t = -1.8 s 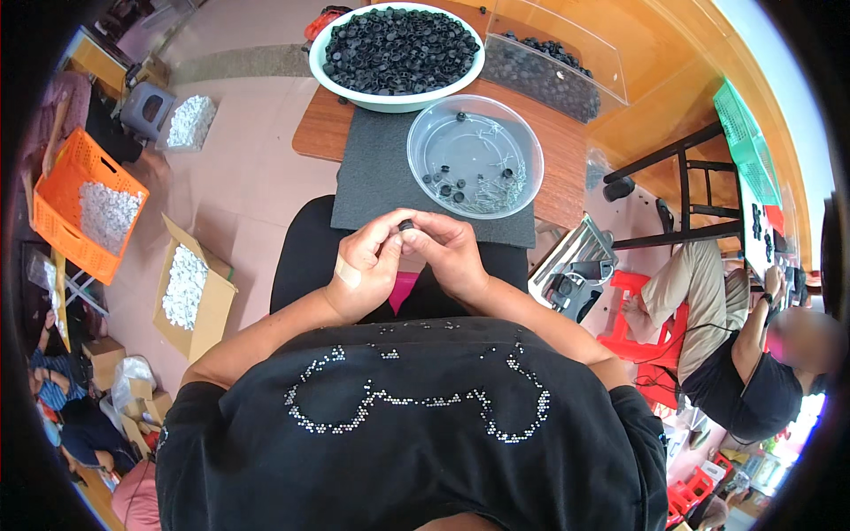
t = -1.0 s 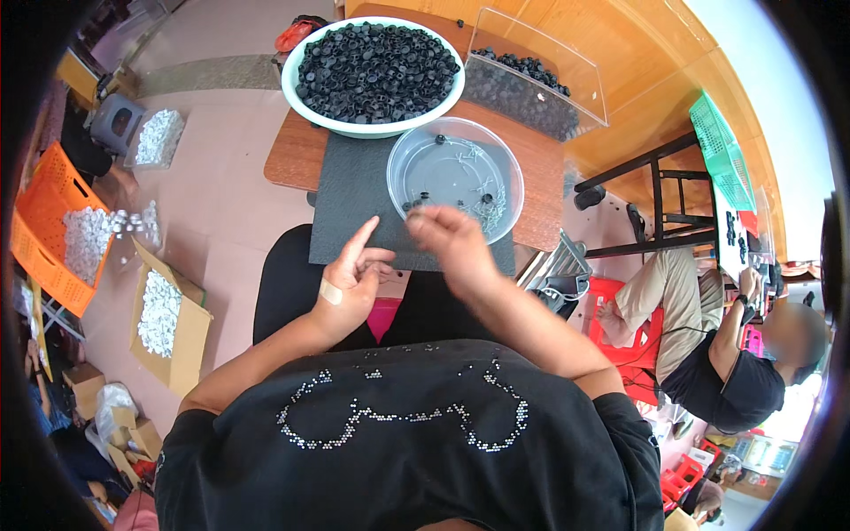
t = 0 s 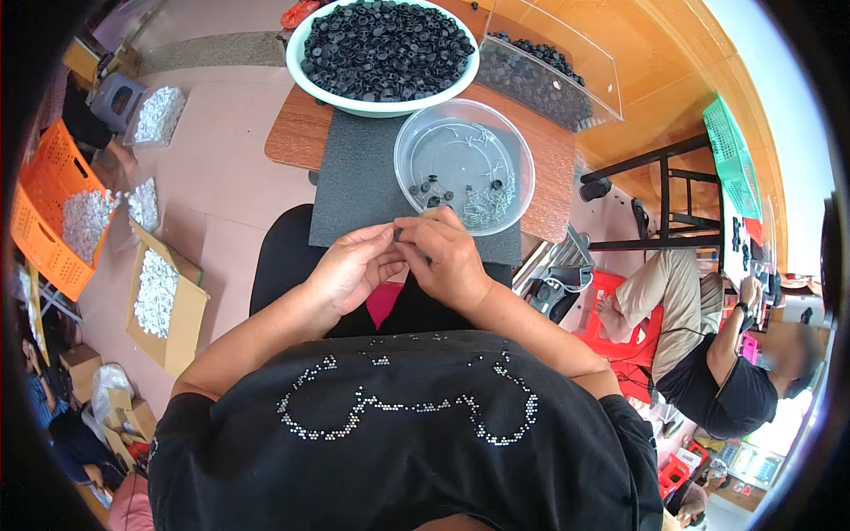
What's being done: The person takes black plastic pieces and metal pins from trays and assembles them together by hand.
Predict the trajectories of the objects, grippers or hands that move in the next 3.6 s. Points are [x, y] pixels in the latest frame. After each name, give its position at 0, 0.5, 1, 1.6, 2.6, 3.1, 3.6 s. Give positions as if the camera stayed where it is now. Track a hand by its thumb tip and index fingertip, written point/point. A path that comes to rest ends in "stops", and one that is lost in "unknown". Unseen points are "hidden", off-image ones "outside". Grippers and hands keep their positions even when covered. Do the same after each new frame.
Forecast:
black plastic piece: [397, 234] [390, 254] [396, 237] [386, 235] [391, 259] [402, 262] [401, 270]
black plastic piece: [432, 178] [434, 178] [383, 258] [374, 256] hidden hidden hidden
left hand: [389, 224]/[409, 224] [386, 242]/[399, 241] [391, 232]/[405, 227] [381, 229]/[387, 227] [389, 236]/[404, 232] [400, 246]/[415, 239] [397, 250]/[412, 246]
right hand: [411, 243]/[407, 231] [448, 174]/[443, 164] [413, 240]/[410, 228] [514, 163]/[509, 157] [418, 254]/[420, 256] [420, 265]/[421, 269] [416, 259]/[421, 258]

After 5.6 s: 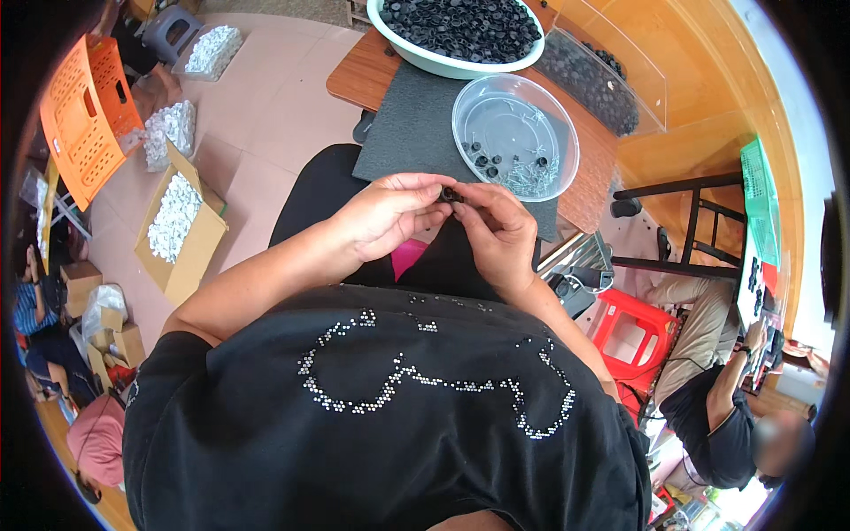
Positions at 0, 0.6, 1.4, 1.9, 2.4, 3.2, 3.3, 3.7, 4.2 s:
left hand: [438, 184]/[456, 180] [440, 183]/[459, 179] [444, 182]/[460, 174] [454, 192]/[467, 179] [447, 192]/[465, 184] [437, 198]/[449, 182] [437, 199]/[449, 184] [432, 205]/[446, 178] [433, 212]/[448, 169]
right hand: [464, 203]/[464, 187] [467, 204]/[471, 194] [466, 202]/[472, 191] [472, 201]/[476, 190] [456, 205]/[461, 176] [449, 199]/[441, 182] [447, 199]/[441, 183] [438, 205]/[433, 193] [440, 202]/[441, 192]

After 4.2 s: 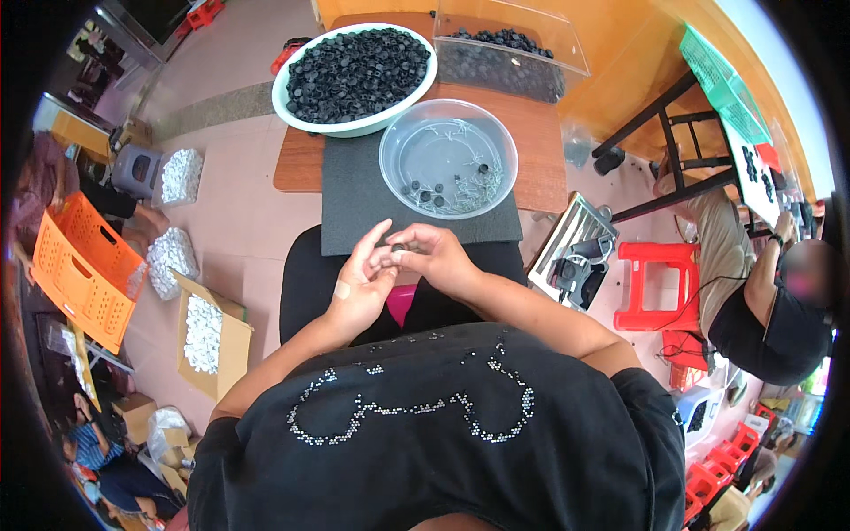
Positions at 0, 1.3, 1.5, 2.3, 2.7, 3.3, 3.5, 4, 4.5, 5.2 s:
black plastic piece: [438, 187] [395, 250] [391, 259] [396, 245] [397, 247] [395, 240] [393, 242] [393, 241] [390, 242] [408, 209]
left hand: [395, 266]/[392, 224] [387, 235]/[402, 229] [385, 246]/[396, 240] [393, 241]/[398, 234] [388, 241]/[396, 233] [385, 236]/[395, 230] [385, 237]/[395, 231] [382, 236]/[393, 232] [378, 238]/[388, 232] [393, 207]/[406, 204]
right hand: [398, 254]/[395, 245] [405, 249]/[403, 235] [460, 176]/[456, 170] [470, 163]/[467, 164] [463, 188]/[464, 187] [461, 174]/[457, 165] [463, 175]/[461, 167] [470, 147]/[472, 145] [447, 132]/[452, 131] [456, 158]/[451, 150]

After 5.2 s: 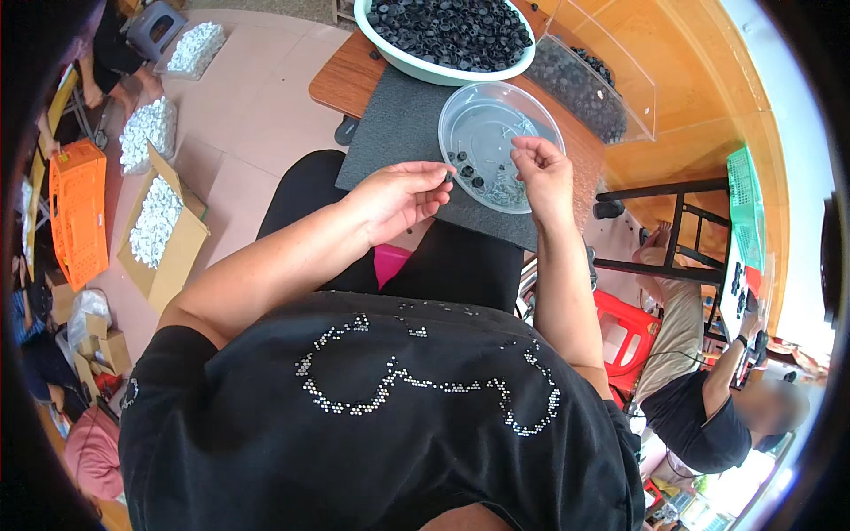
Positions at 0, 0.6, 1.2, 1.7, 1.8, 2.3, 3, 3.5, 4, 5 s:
black plastic piece: [449, 175] [452, 189] [451, 205] hidden hidden hidden [438, 188] [438, 186] [443, 189] [447, 190]
black plastic piece: [467, 171] [467, 171] [467, 171] [467, 171] [467, 171] [470, 169] [455, 197] stops
thin metal pin: [513, 146] [458, 185] [453, 199] hidden hidden hidden hidden hidden hidden hidden
left hand: [443, 168]/[454, 170] [445, 178]/[456, 177] [446, 194]/[455, 191] [422, 209]/[438, 205] [421, 205]/[438, 198] [423, 209]/[437, 203] [430, 178]/[449, 177] [430, 179]/[447, 170] [432, 184]/[451, 174] [435, 188]/[450, 174]
right hand: [516, 149]/[515, 139] [472, 191]/[471, 185] [463, 198]/[464, 193] [431, 213]/[434, 207] [429, 215]/[431, 204] [480, 172]/[484, 158] [450, 201]/[460, 186] [456, 201]/[459, 189] [453, 200]/[455, 192] [456, 201]/[467, 190]

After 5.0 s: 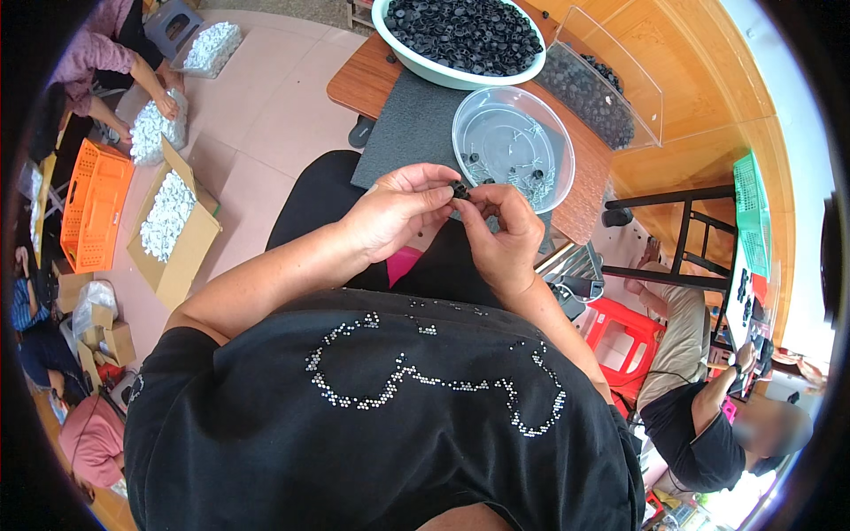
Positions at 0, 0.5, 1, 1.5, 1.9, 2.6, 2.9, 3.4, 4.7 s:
black plastic piece: [458, 189] [458, 187] [458, 189] [445, 196] [438, 194] [437, 198] [442, 203] [442, 205] [475, 199]
black plastic piece: [464, 194] [462, 193] [460, 193] [451, 197] [448, 198] [444, 200] [449, 204] [447, 207] [479, 203]
left hand: [447, 186]/[461, 174] [448, 183]/[462, 173] [453, 190]/[468, 175] [439, 199]/[453, 189] [434, 195]/[448, 183] [431, 205]/[447, 187] [431, 207]/[450, 190] [433, 207]/[447, 192] [425, 212]/[443, 170]
right hand: [467, 199]/[478, 189] [469, 198]/[478, 189] [469, 200]/[477, 191] [449, 206]/[447, 194] [442, 203]/[439, 196] [437, 210]/[439, 186] [441, 214]/[446, 184] [438, 220]/[446, 191] [466, 209]/[480, 189]

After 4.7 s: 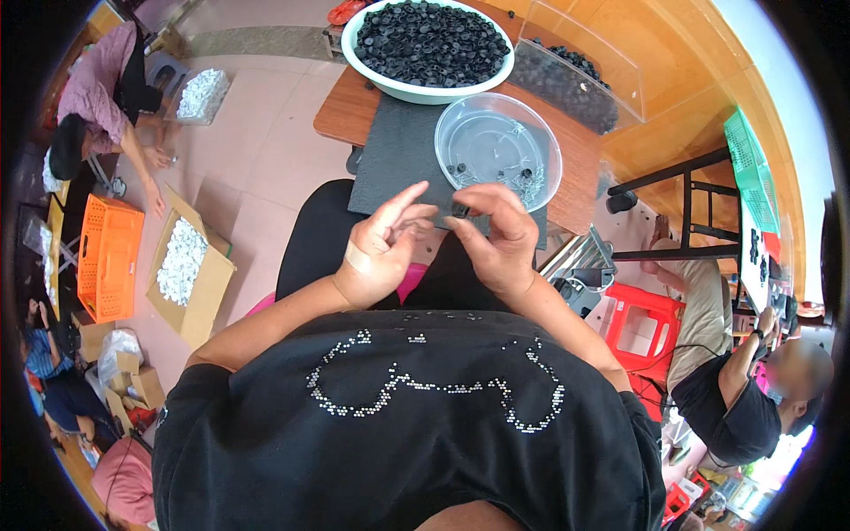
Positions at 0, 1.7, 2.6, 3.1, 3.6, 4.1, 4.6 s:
black plastic piece: [460, 208] [551, 246] [533, 263] hidden hidden hidden hidden
black plastic piece: [462, 211] [544, 245] [532, 265] hidden hidden hidden hidden
black plastic piece: [526, 174] [526, 174] [526, 174] [526, 174] [529, 191] [434, 254] [426, 259]
left hand: [417, 228]/[428, 185] [420, 271]/[428, 252] [419, 280]/[426, 263] [419, 283]/[428, 266] [415, 288]/[424, 273] [420, 280]/[431, 274] [408, 284]/[412, 276]
right hand: [454, 219]/[462, 198] [539, 256]/[554, 235] [546, 267]/[522, 257] [579, 170]/[574, 165] [524, 225]/[531, 218] [466, 246]/[467, 236] [477, 224]/[474, 220]

